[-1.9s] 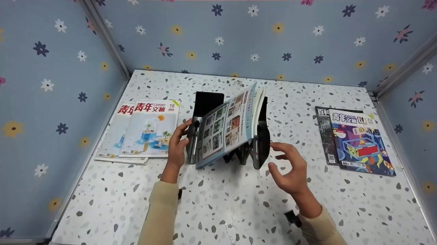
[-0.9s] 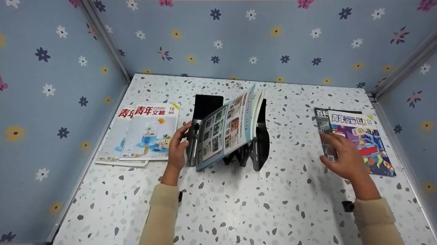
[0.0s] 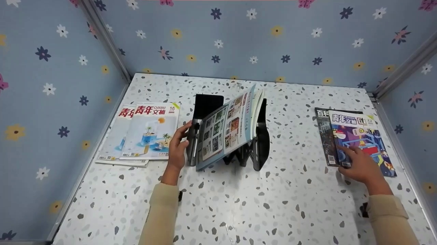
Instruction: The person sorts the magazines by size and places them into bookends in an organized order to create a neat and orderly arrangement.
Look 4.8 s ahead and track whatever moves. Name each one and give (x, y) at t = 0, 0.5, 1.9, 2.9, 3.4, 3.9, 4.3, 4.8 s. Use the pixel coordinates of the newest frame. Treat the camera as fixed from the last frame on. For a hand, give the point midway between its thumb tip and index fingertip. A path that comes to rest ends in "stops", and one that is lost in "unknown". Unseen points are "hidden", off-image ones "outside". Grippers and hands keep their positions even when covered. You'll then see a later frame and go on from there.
purple illustrated magazine with yellow back cover: (361, 142) (361, 142) (362, 140) (363, 138) (360, 134) (360, 127) (364, 120) (361, 110)
right hand: (332, 154) (332, 155) (333, 147) (344, 135) (351, 135) (358, 134) (364, 132) (362, 127)

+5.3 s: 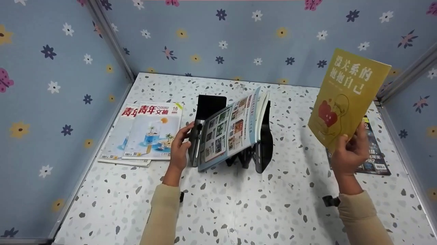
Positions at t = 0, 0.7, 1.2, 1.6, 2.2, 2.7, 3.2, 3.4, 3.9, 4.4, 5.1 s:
purple illustrated magazine with yellow back cover: (345, 99) (318, 86) (288, 82) (281, 84) (261, 89) (244, 108) (230, 122) (231, 125) (229, 134) (237, 135) (233, 153)
bunch of magazines with light blue photo-grid cover: (230, 129) (230, 129) (230, 129) (230, 129) (225, 126) (221, 125) (217, 124) (219, 124) (218, 124) (226, 126) (225, 125)
right hand: (348, 126) (323, 123) (295, 122) (282, 121) (257, 124) (241, 135) (231, 144) (230, 145) (227, 145) (229, 144) (231, 143)

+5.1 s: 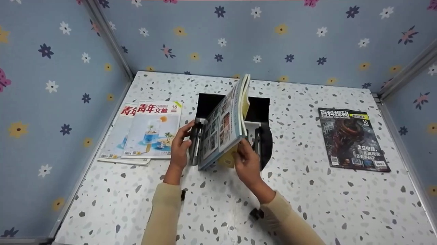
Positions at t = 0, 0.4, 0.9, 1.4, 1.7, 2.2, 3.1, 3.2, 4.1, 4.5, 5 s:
purple illustrated magazine with yellow back cover: (233, 151) (231, 150) (251, 118) (261, 116) (264, 123) (263, 135) (261, 140) stops
right hand: (230, 141) (229, 140) (227, 141) (230, 146) (230, 147) (235, 150) (235, 156) (234, 159) (254, 172) (271, 169) (292, 153)

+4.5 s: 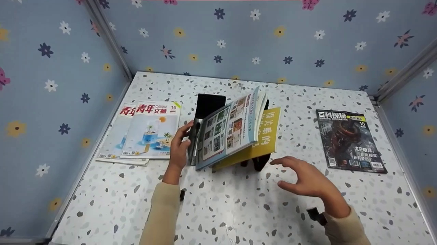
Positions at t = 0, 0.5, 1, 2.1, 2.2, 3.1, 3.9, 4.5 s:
right hand: (269, 169) (290, 154) (308, 148) (321, 153) stops

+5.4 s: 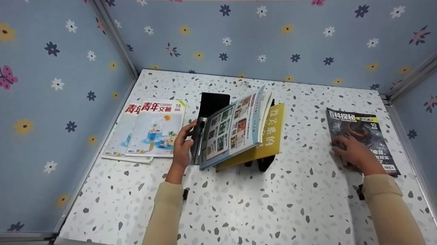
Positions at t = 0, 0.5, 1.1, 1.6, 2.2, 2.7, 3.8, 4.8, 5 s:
dark science magazine with green and purple back cover: (361, 140) (363, 139) (367, 140) (369, 138) (366, 134) (363, 134) (366, 133) (356, 114) (350, 111)
right hand: (326, 142) (329, 134) (333, 129) (344, 131) (353, 133) (356, 132) (356, 130) (356, 121) (353, 122)

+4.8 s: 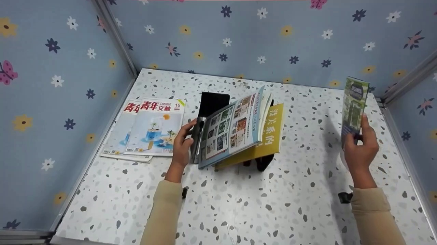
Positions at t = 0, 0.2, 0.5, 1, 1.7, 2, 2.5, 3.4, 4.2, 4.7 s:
purple illustrated magazine with yellow back cover: (264, 139) (264, 139) (264, 139) (264, 139) (264, 139) (264, 138) (258, 145) (232, 154) (229, 153) (229, 152)
dark science magazine with green and purple back cover: (353, 115) (347, 112) (337, 109) (329, 104) (331, 97) (323, 89) (309, 84) (276, 95) (255, 108) (250, 110)
bunch of magazines with light blue photo-grid cover: (233, 127) (233, 127) (233, 127) (233, 127) (233, 127) (233, 127) (233, 126) (228, 124) stops
right hand: (353, 122) (350, 122) (343, 123) (338, 125) (338, 124) (328, 122) (308, 122) (270, 128) (244, 135) (238, 137)

